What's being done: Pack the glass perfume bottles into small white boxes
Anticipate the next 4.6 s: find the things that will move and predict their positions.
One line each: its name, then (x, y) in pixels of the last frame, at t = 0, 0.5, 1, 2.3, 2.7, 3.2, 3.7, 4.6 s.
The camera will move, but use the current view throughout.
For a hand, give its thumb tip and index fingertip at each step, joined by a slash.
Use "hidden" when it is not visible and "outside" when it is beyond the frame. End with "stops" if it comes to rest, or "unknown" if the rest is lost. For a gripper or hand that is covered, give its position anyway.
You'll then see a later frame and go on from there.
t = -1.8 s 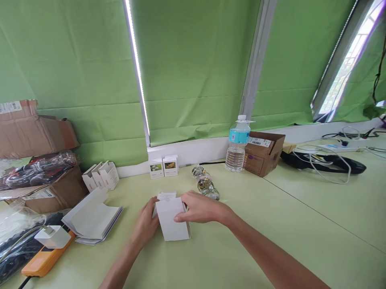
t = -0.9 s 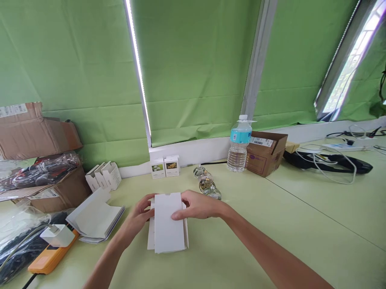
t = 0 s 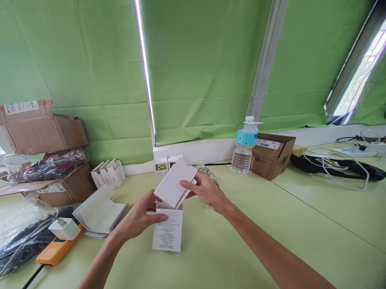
white folded cardboard insert: (176, 184) (176, 188) (176, 192) (180, 195) (179, 195) (176, 199) (174, 203) (170, 207)
left hand: (169, 215)/(168, 200) (166, 211)/(158, 198) (167, 213)/(164, 200) (169, 217)/(168, 208) (168, 214)/(165, 207) (169, 213)/(168, 206) (168, 222)/(165, 211) (166, 219)/(163, 211)
right hand: (182, 182)/(179, 177) (186, 188)/(181, 188) (182, 193)/(180, 195) (184, 193)/(182, 196) (179, 191)/(180, 190) (177, 199)/(176, 199) (176, 195)/(176, 192) (176, 201)/(176, 209)

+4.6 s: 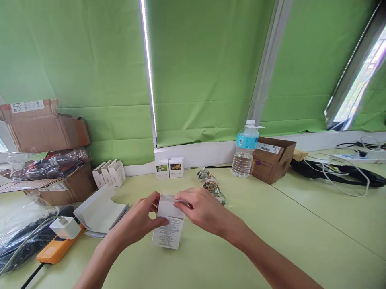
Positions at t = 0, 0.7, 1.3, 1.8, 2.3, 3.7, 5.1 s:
small white printed box: (168, 230) (172, 220) (172, 218) (171, 216) (171, 215) stops
round glass perfume bottle: (218, 197) (218, 197) (218, 197) (218, 197) (222, 201) (216, 203) (189, 238)
left hand: (166, 221)/(163, 212) (168, 215)/(165, 206) (164, 212)/(163, 207) (164, 209)/(165, 205) (164, 208)/(166, 203) (194, 240)/(191, 222) (197, 245)/(194, 243)
right hand: (177, 203)/(177, 210) (179, 211)/(182, 221) (197, 189)/(196, 196) (220, 195)/(218, 192) (224, 198)/(217, 195) (217, 200)/(215, 204) (209, 224)/(201, 207)

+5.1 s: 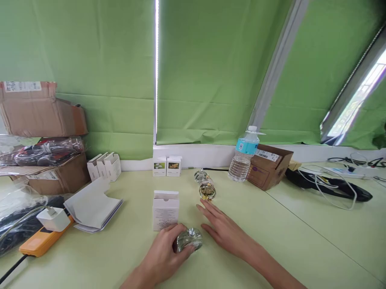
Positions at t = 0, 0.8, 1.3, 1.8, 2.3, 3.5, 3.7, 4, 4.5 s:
small spray nozzle: hidden hidden (215, 211) (195, 233) (195, 235) stops
left hand: (192, 247)/(189, 245) (192, 247)/(190, 244) (192, 248)/(191, 244) (197, 253)/(195, 246) stops
right hand: (204, 226)/(197, 208) (213, 218)/(211, 223) (215, 213)/(212, 215) (201, 237)/(193, 230) (202, 238)/(192, 233) (200, 238)/(192, 238) (201, 240)/(190, 238) (200, 240)/(192, 240) (199, 238)/(193, 242)

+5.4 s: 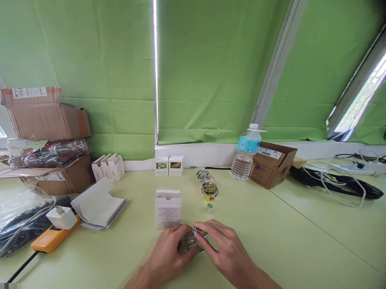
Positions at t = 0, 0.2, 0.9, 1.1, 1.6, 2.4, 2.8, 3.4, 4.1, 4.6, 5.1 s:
round glass perfume bottle: (190, 242) (190, 242) (193, 240) (194, 241) (194, 240) (193, 241) (192, 241) (192, 241) (196, 242) stops
silver perfume cap: (210, 208) (210, 208) (210, 210) (210, 211) (210, 212) (201, 226) (197, 230) stops
left hand: (200, 247)/(198, 241) (200, 248)/(197, 242) (197, 248)/(195, 243) (197, 248)/(196, 242) (197, 248)/(195, 242) (199, 246)/(197, 242) (200, 247)/(200, 239) (200, 247)/(200, 240) (174, 213)/(151, 190) (178, 219)/(173, 208) (174, 215)/(163, 197)
right hand: (200, 235)/(192, 226) (199, 235)/(192, 223) (208, 221)/(206, 202) (209, 224)/(205, 207) (211, 212)/(205, 206) (208, 234)/(201, 222) (202, 236)/(194, 226) (201, 235)/(202, 241) (202, 238)/(199, 239) (202, 240)/(196, 233) (194, 248)/(193, 239)

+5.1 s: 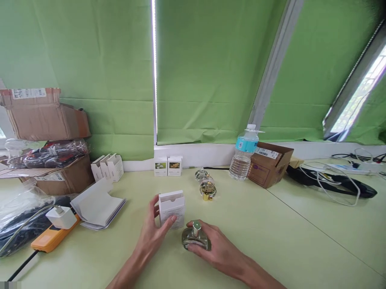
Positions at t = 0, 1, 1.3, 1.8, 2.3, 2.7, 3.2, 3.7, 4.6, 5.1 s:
small white printed box: (173, 210) (182, 226) (183, 231) (184, 229) (183, 228) (183, 228) stops
round glass perfume bottle: (195, 238) (193, 218) (182, 202) (182, 205) (185, 208) (186, 209) (184, 210) (183, 209) (179, 210) (177, 212)
silver perfume cap: (197, 228) (212, 209) (199, 190) (197, 195) (196, 199) (190, 198) (187, 200) (185, 199) (184, 204) hidden
left hand: (172, 214)/(162, 197) (181, 228)/(184, 213) (180, 230)/(182, 212) (180, 232)/(181, 217) (180, 226)/(176, 215) (179, 226)/(175, 216) (179, 227)/(174, 217) (179, 226)/(172, 217) (179, 225)/(177, 208) (179, 226)/(179, 208)
right hand: (192, 247)/(191, 238) (195, 226)/(190, 212) (181, 204)/(180, 196) (182, 210)/(180, 200) (185, 216)/(184, 206) (184, 210)/(182, 202) (183, 207)/(189, 212) (184, 205)/(182, 195) (183, 207)/(182, 211) (183, 210)/(181, 222)

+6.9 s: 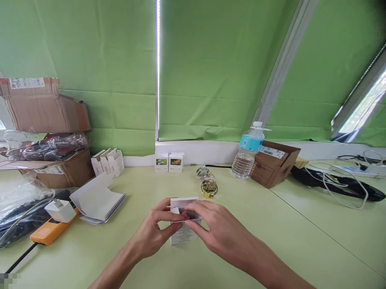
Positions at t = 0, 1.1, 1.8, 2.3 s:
left hand: (184, 223)/(193, 218) (180, 213)/(182, 221) (177, 208)/(173, 199) (177, 211)/(183, 211)
right hand: (189, 221)/(183, 217) (196, 211)/(189, 214) (198, 206)/(201, 207) (192, 212)/(186, 213)

